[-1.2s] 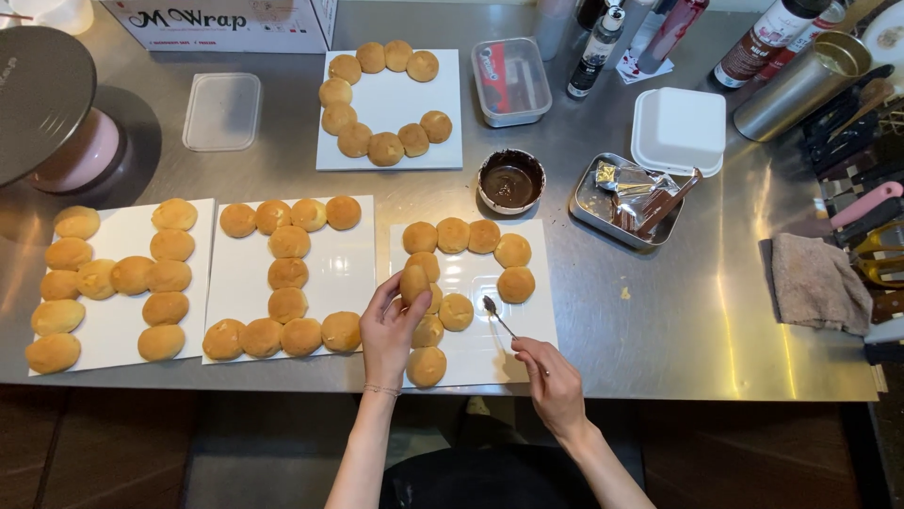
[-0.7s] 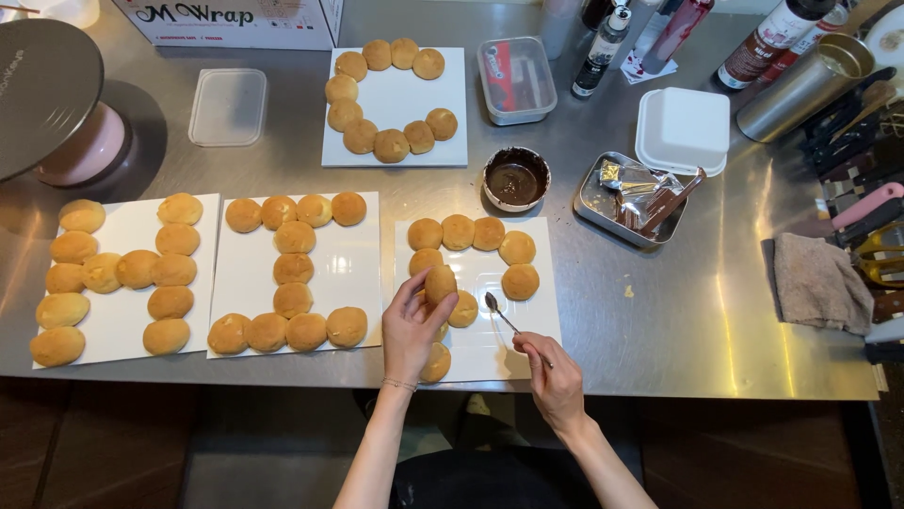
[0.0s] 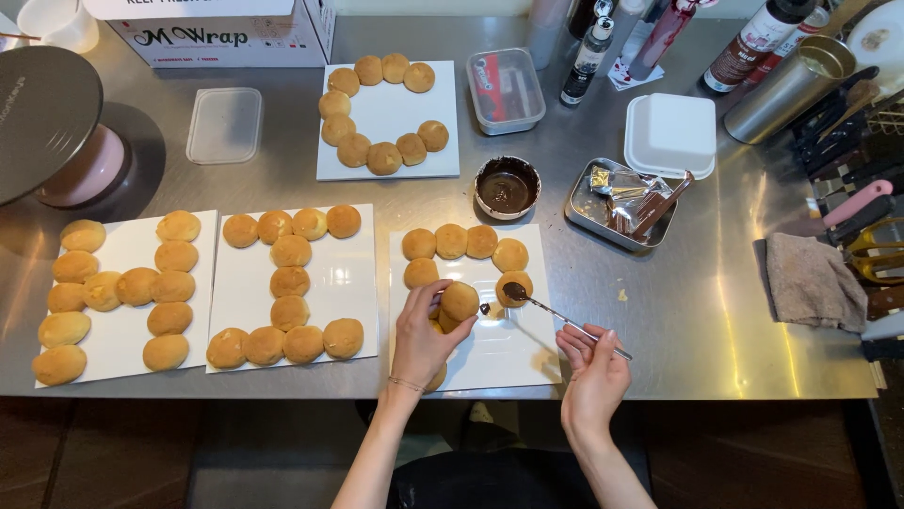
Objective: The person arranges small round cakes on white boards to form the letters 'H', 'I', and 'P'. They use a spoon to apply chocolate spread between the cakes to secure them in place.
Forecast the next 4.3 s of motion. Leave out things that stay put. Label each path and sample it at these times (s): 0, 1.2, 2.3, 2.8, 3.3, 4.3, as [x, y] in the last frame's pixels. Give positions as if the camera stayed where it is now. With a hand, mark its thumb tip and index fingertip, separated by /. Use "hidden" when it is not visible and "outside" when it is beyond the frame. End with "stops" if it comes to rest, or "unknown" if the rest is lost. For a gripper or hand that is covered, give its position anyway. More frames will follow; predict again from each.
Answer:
long metal spoon: [562, 318] [571, 283] [524, 204] [553, 206] [563, 252] [482, 333]
small round cake: [459, 300] [492, 305] stops
small round cake: [449, 321] hidden [382, 268] [359, 265] [355, 283] [391, 298]
left hand: [473, 317]/[451, 284] [501, 339]/[488, 276] [359, 266]/[395, 264] [380, 281]/[354, 248] [380, 293]/[354, 268] [413, 315]/[387, 283]
right hand: [613, 334]/[584, 331] [613, 305]/[594, 298] [527, 213]/[521, 212] [600, 230]/[582, 223] [621, 253]/[596, 256] [495, 354]/[487, 346]

